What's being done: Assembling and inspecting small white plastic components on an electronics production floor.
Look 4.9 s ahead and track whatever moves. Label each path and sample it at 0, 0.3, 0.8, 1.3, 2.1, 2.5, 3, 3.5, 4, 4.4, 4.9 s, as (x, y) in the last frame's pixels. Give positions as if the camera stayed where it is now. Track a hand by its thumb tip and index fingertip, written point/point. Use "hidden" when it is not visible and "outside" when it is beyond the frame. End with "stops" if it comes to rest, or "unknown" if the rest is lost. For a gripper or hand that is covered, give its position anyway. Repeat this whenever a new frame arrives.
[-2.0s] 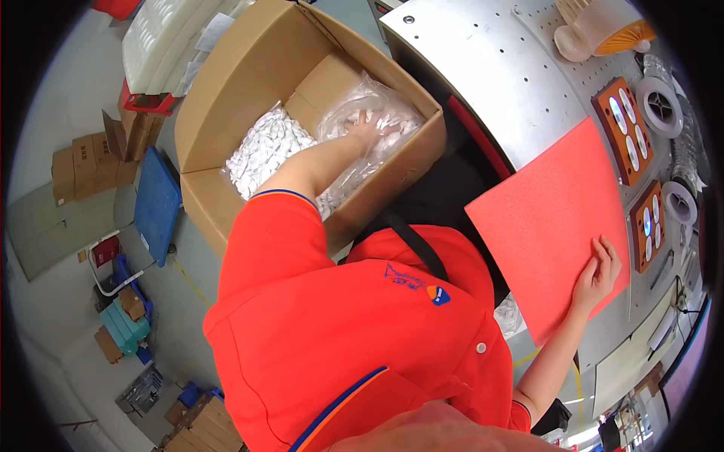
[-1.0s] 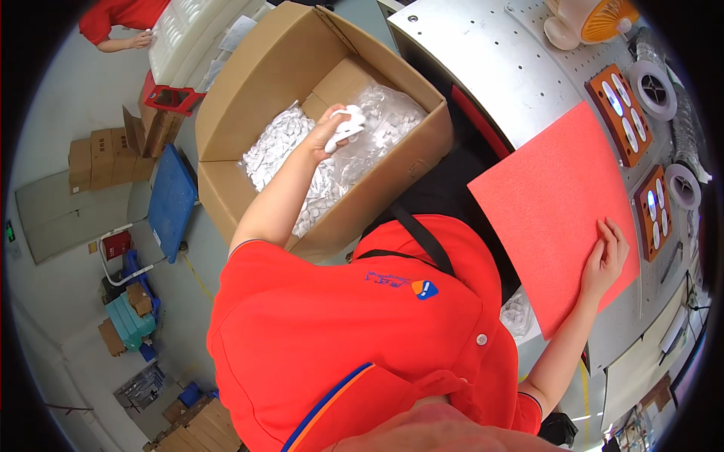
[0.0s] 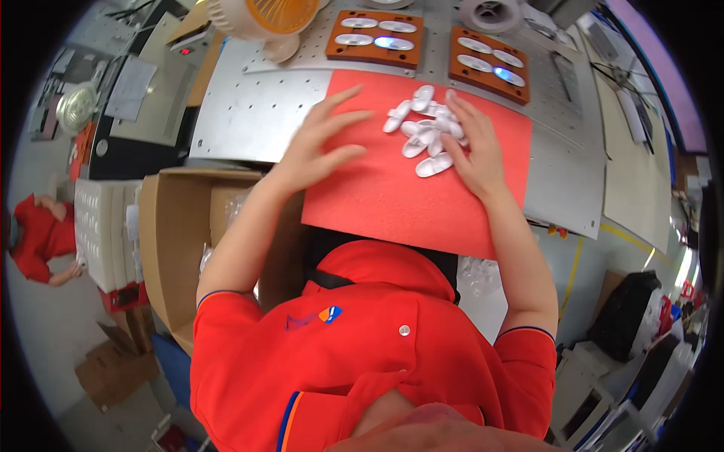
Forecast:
handful of white plastic parts: hidden hidden hidden (287, 226) (223, 241) (242, 183) (415, 122) hidden hidden hidden hidden
stack of white oval parts: hidden hidden hidden hidden hidden hidden hidden (368, 31) (407, 27) (401, 43) (539, 153)
stack of white oval parts: hidden hidden hidden hidden hidden hidden hidden (469, 54) (506, 59) (506, 69) (552, 153)
left hand: (361, 148)/(370, 116) (214, 206)/(221, 210) (284, 237)/(291, 208) (280, 235)/(278, 221) (219, 237)/(213, 235) (240, 174)/(231, 158) (409, 139)/(424, 122) (349, 41)/(361, 38) (391, 32)/(404, 21) (383, 50)/(404, 36) (537, 169)/(543, 135)
right hand: (446, 137)/(449, 105) (470, 130)/(466, 105) (485, 128)/(483, 108) (470, 121)/(464, 104) (470, 124)/(461, 114) (465, 126)/(459, 108) (452, 131)/(453, 100) (480, 71)/(471, 66) (514, 69)/(508, 56) (513, 84)/(508, 66) (564, 165)/(551, 135)

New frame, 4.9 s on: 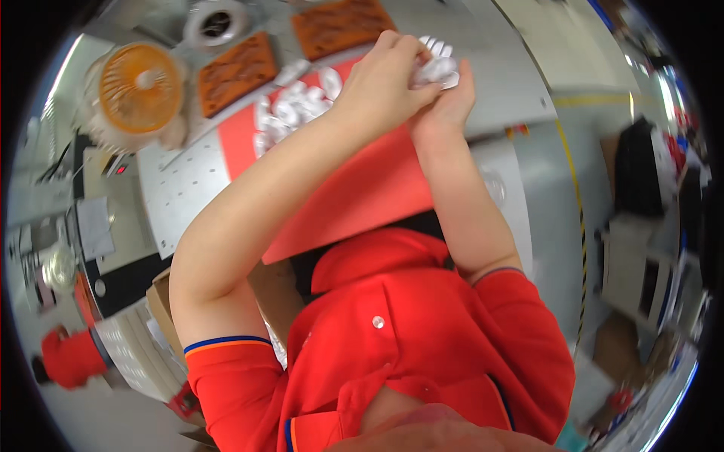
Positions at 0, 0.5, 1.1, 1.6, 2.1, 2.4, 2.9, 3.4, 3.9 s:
stack of white oval parts: (430, 70) (491, 195) hidden hidden hidden hidden hidden hidden hidden
stack of white oval parts: (442, 61) (492, 193) hidden hidden hidden hidden hidden hidden hidden
white oval plastic part: (261, 114) (261, 114) (261, 114) (247, 110) (223, 63) (216, 71) (211, 74) stops
white oval plastic part: (292, 72) (292, 72) (292, 72) (306, 69) (237, 56) stops
white oval plastic part: hidden hidden hidden hidden hidden hidden (241, 112) (239, 118) (329, 17)
white oval plastic part: hidden hidden hidden hidden hidden hidden (293, 88) (345, 43) (347, 12)
left hand: (433, 87)/(419, 52) (423, 206)/(461, 161) (243, 121)/(243, 113) (254, 107)/(257, 111) (227, 73)/(227, 65) (221, 82)/(221, 72) (241, 119)/(245, 112) (253, 122)/(243, 122) (332, 34)/(331, 27)
right hand: (466, 64)/(433, 46) (507, 187)/(495, 177) (403, 54)/(385, 52) (308, 80)/(310, 75) (250, 58)/(235, 58) (257, 60)/(237, 50) (305, 96)/(301, 86) (355, 49)/(351, 42) (368, 20)/(353, 11)

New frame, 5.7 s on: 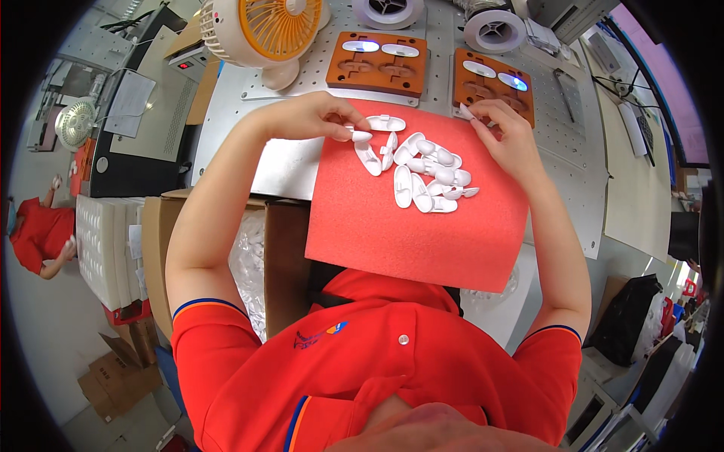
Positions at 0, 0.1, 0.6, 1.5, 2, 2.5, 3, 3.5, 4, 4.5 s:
white oval plastic part: (360, 136) (358, 88) (358, 67) stops
white oval plastic part: (466, 112) (468, 101) (472, 97) (478, 89) stops
white oval plastic part: hidden hidden hidden (367, 143) (403, 70) (395, 70) stops
white oval plastic part: (385, 123) (385, 123) (385, 123) (384, 130) (505, 98) (513, 102) stops
left hand: (351, 133)/(362, 124) (350, 99)/(356, 94) (343, 81)/(356, 65) (364, 152)/(358, 153) (396, 82)/(401, 73) (399, 122)/(414, 89) (420, 182)/(423, 113) (416, 169)/(423, 133) (383, 138)/(400, 132) (366, 131)/(388, 120)
right hand: (473, 120)/(471, 111) (477, 108)/(473, 98) (473, 101)/(460, 83) (409, 133)/(393, 132) (517, 111)/(507, 99) (465, 169)/(470, 134) (433, 145)/(435, 121) (448, 146)/(440, 123) (469, 135)/(464, 116) (437, 155)/(434, 124)

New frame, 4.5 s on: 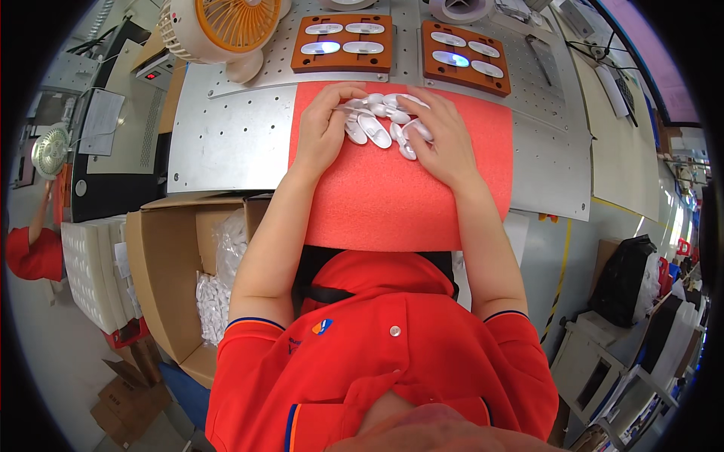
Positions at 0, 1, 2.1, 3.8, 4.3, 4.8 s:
left hand: (338, 111)/(361, 97) (375, 115)/(380, 98) (374, 116)/(379, 102) unknown

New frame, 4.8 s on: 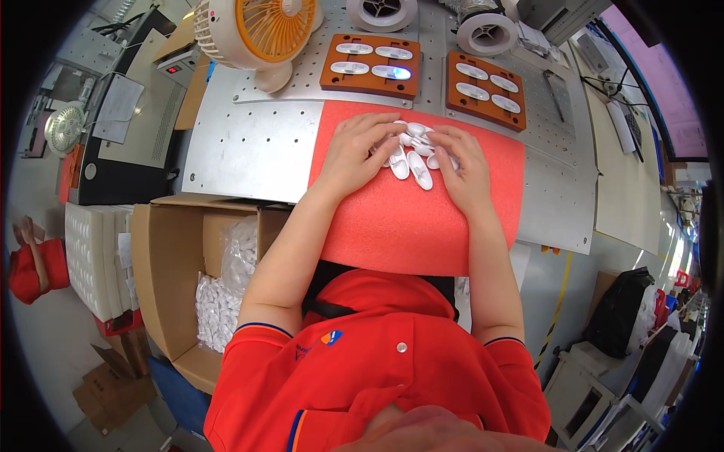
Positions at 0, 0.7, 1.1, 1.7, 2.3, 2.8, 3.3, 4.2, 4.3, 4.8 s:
white oval plastic part: (354, 49) (354, 49) (360, 46) (400, 53) (500, 102) (563, 276) hidden hidden hidden hidden
white oval plastic part: (394, 53) (394, 53) (394, 53) (401, 54) (503, 102) (561, 274) hidden hidden hidden hidden
white oval plastic part: (472, 71) (472, 71) (485, 75) (501, 81) (525, 114) (566, 277) hidden hidden hidden hidden
white oval plastic part: (503, 82) hidden hidden (501, 84) (518, 111) (562, 275) hidden hidden hidden hidden
white oval plastic part: (350, 68) (358, 67) (359, 48) (399, 53) (497, 101) (562, 275) hidden hidden hidden hidden
white oval plastic part: (472, 92) (468, 89) (463, 69) (497, 81) (518, 111) (562, 275) hidden hidden hidden hidden
white oval plastic part: (391, 72) (391, 72) (391, 72) (391, 72) (507, 105) (562, 275) hidden hidden hidden hidden
white oval plastic part: (506, 103) (506, 103) (506, 103) (506, 103) (513, 109) (560, 274) hidden hidden hidden hidden
white oval plastic part: hidden hidden hidden hidden hidden hidden hidden (465, 137) (476, 127) (435, 85)

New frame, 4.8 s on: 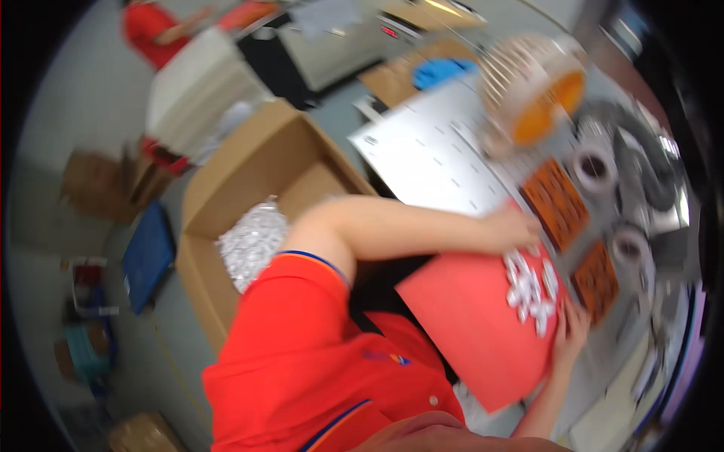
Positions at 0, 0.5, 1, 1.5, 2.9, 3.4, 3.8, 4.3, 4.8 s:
white oval plastic part: (533, 247) (556, 186) (550, 179) stops
white oval plastic part: (568, 248) (565, 197) (567, 207) stops
white oval plastic part: hidden hidden hidden (520, 255) (599, 263) stops
white oval plastic part: hidden hidden (542, 265) (565, 322) (604, 274) (606, 284) stops
white oval plastic part: hidden hidden hidden (544, 285) (544, 285) (544, 285) (526, 251) (523, 248) (528, 241)
white oval plastic part: hidden hidden (535, 317) (535, 317) (535, 317) (535, 317) (553, 323) (555, 324) (563, 281)
left hand: (522, 249)/(523, 243) (545, 186)/(553, 185) (522, 251)/(531, 246) (510, 253)/(513, 250) (587, 260)/(592, 258) (559, 274)/(567, 269) (526, 246)/(527, 240) (507, 228)/(517, 241) (523, 244)/(524, 237)
right hand: (563, 308)/(568, 294) (566, 213)/(569, 199) (544, 263)/(550, 245) (564, 323)/(572, 314) (596, 283)/(603, 271) (558, 311)/(570, 297) (541, 322)/(548, 312) (555, 329)/(559, 319) (564, 292)/(566, 283)

